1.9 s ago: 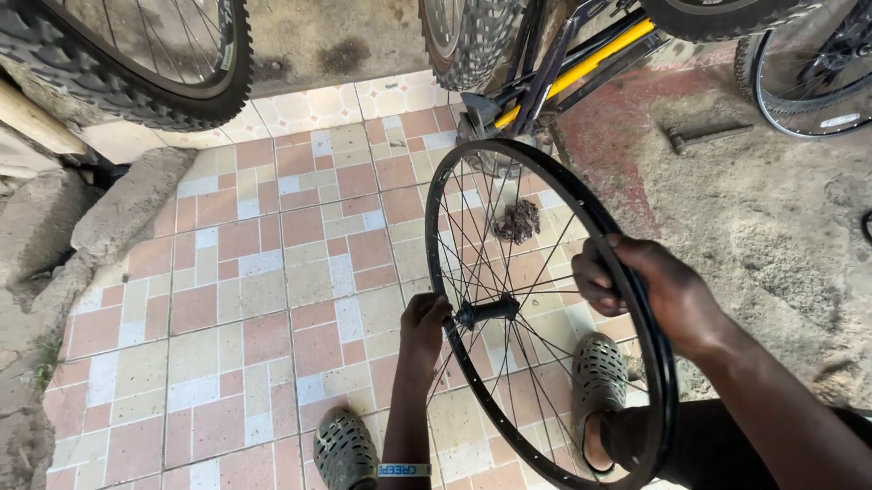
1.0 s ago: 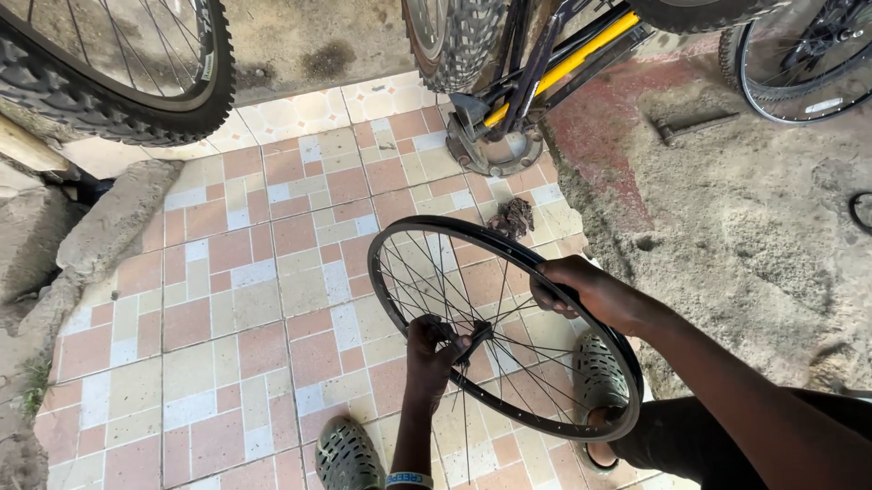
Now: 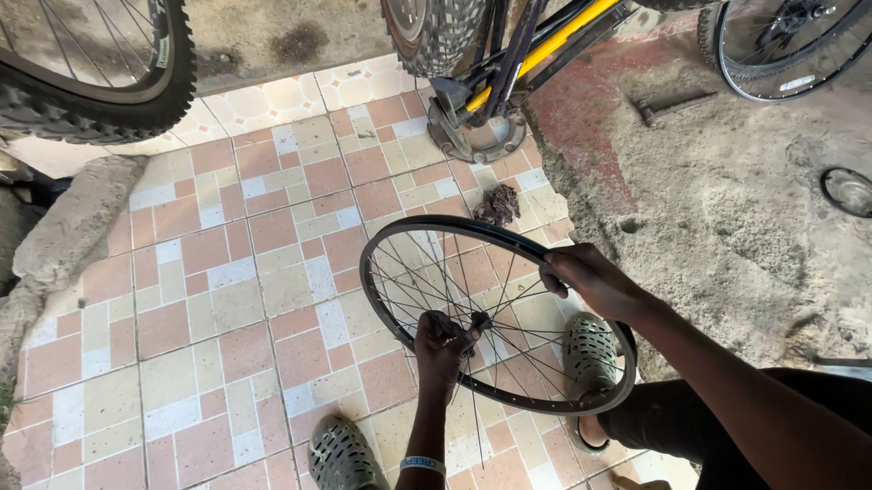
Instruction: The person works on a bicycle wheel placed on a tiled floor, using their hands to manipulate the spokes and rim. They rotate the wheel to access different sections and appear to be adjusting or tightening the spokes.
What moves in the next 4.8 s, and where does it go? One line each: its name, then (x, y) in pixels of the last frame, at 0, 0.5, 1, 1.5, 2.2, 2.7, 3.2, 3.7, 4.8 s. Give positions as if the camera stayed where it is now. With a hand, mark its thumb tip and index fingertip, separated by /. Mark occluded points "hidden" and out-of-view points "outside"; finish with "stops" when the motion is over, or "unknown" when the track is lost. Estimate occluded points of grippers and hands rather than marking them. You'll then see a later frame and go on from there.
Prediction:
black spoked bicycle wheel without tire: (496, 316) (491, 320) (493, 318) (480, 323) (489, 305) (482, 320) (483, 331) (468, 349) (456, 372)
left hand: (481, 331)/(450, 325) (491, 326)/(438, 310) (490, 323)/(441, 313) (421, 318)/(435, 330) (435, 303)/(445, 307) (423, 317)/(440, 324) (430, 315)/(402, 315) (487, 325)/(490, 336) (491, 331)/(496, 328)
right hand: (552, 256)/(554, 290) (551, 262)/(552, 299) (551, 256)/(549, 292) (528, 255)/(530, 298) (536, 240)/(543, 276) (518, 266)/(536, 296) (517, 260)/(530, 300) (496, 278)/(498, 310) (520, 319)/(505, 320)

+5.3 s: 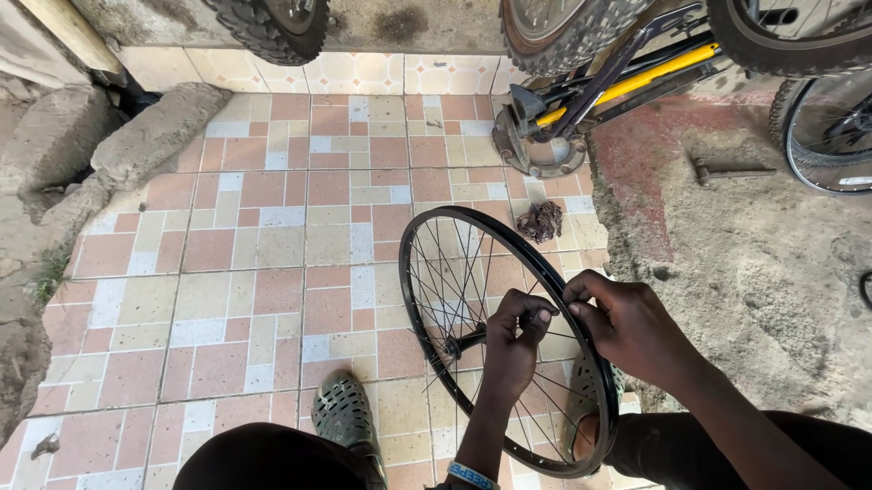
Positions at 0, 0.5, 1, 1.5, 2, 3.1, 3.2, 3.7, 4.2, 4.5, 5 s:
black spoked bicycle wheel without tire: (505, 342) (505, 341) (514, 344) (526, 344) (518, 345) (523, 343) (526, 345) (516, 347) stops
left hand: (549, 310)/(556, 311) (550, 308)/(556, 307) (541, 305)/(547, 307) (558, 320)/(560, 327) (540, 316)/(546, 322) (559, 322)/(560, 332) (561, 325)/(562, 335) (546, 315)/(550, 318) (546, 320)/(548, 320) stops
right hand: (576, 305)/(565, 302) (572, 303)/(560, 303) (572, 317)/(564, 310) (582, 321)/(570, 318) (566, 318)/(557, 319) (578, 328)/(574, 329) (583, 332)/(581, 327) (579, 317)/(564, 309) (564, 316)/(557, 313) stops

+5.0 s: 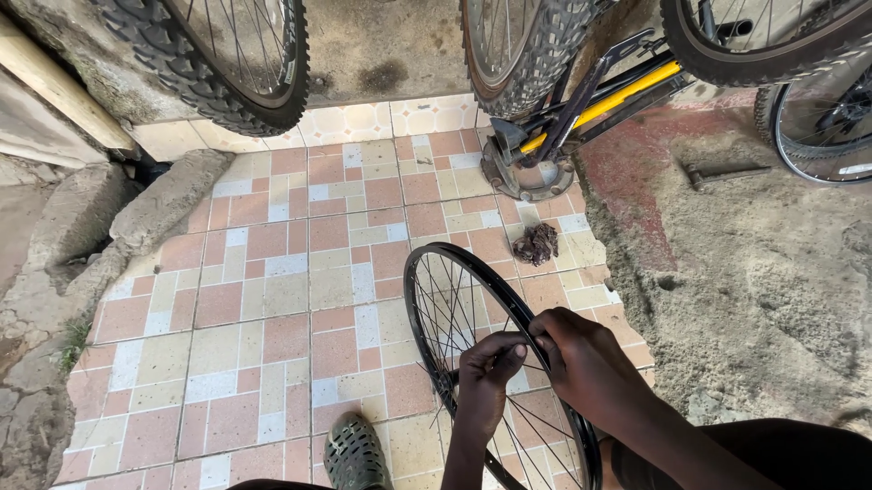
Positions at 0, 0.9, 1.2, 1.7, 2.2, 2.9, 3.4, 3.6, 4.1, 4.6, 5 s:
black spoked bicycle wheel without tire: (499, 372) (499, 373) (502, 377) (512, 371) (530, 361) (512, 340) (435, 319) (428, 325) (425, 327) (430, 334) (430, 334)
left hand: (525, 349)/(530, 342) (527, 344)/(531, 350) (531, 349)/(534, 353) (507, 340)/(498, 329) (504, 351)/(509, 366) (460, 319)/(460, 317) (433, 303)/(428, 303) (429, 305)/(426, 306) (431, 309)/(423, 306) (470, 263)/(467, 271) (515, 259)/(492, 246)
right hand: (546, 344)/(537, 341) (551, 342)/(539, 346) (557, 343)/(545, 350) (553, 334)/(534, 323) (569, 320)/(554, 305) (578, 275)/(566, 266) (533, 302)/(520, 293) (522, 310)/(514, 298) (527, 335)/(532, 334) (523, 279)/(520, 291) (538, 260)/(493, 252)

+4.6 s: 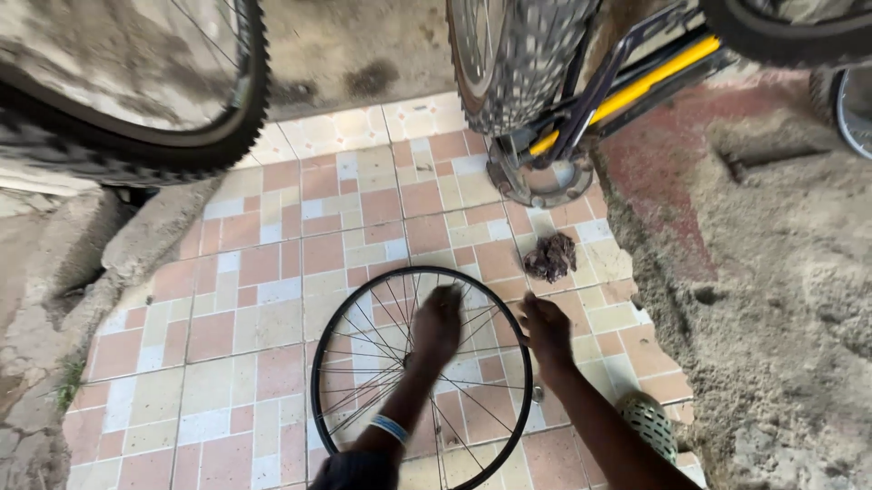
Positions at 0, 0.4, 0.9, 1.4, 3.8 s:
crumpled dark brown rag: (550, 256) (550, 256) (550, 256) (597, 259) (485, 263)
left hand: (459, 284)/(458, 290) (506, 302)/(479, 275) (495, 358)/(512, 322) (431, 367)/(477, 354) (423, 295)/(466, 256)
right hand: (526, 293)/(524, 303) (530, 332)/(475, 295) (519, 417)/(497, 347) (573, 301)/(590, 268) (462, 261)/(456, 232)

